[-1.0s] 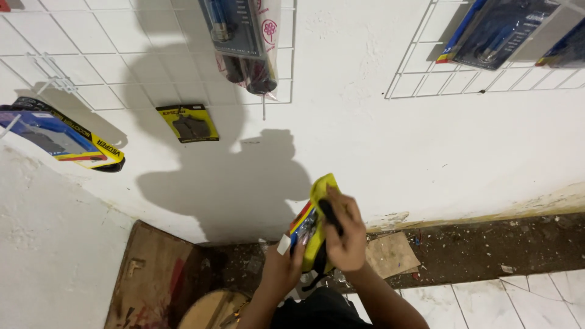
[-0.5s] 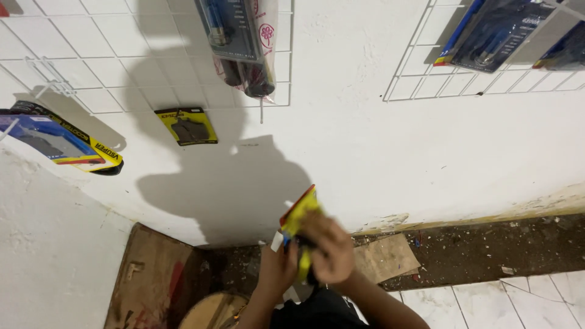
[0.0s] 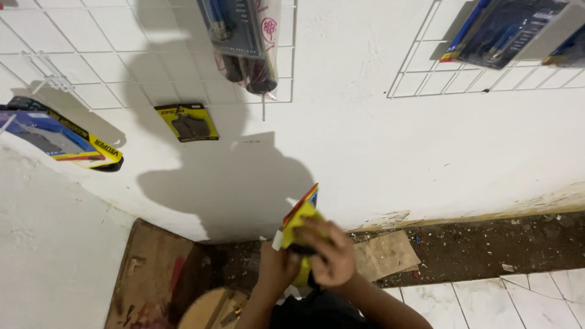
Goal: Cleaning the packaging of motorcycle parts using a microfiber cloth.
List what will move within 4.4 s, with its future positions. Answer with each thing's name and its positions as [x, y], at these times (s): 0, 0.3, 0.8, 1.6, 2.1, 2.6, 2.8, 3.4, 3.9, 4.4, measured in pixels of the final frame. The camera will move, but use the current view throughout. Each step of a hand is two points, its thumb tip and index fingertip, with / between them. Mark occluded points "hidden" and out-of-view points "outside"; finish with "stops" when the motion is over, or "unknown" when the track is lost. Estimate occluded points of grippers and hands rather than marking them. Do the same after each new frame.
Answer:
yellow microfiber cloth with black trim: [300, 233] [302, 232] [319, 214] [300, 234] [304, 232] [305, 230] [305, 227] [318, 218] [322, 226] [306, 242]
blue blister pack with red and yellow stripes: [294, 216] [287, 222] [295, 223] [295, 212] [292, 216] [288, 223] [286, 221] [297, 232] [297, 230] [307, 211]
left hand: [294, 250]/[296, 239] [291, 244]/[292, 235] [295, 244]/[295, 236] [294, 254]/[294, 241] [293, 251]/[293, 235] [293, 244]/[290, 225] [292, 247]/[291, 233] [298, 249]/[298, 235] [298, 254]/[299, 240] [296, 263]/[302, 254]
right hand: [308, 248]/[297, 230] [309, 245]/[301, 223] [323, 226]/[310, 212] [314, 248]/[297, 231] [313, 240]/[296, 229] [314, 233]/[298, 223] [312, 240]/[295, 224] [317, 232]/[304, 211] [323, 239]/[312, 215] [313, 257]/[299, 238]

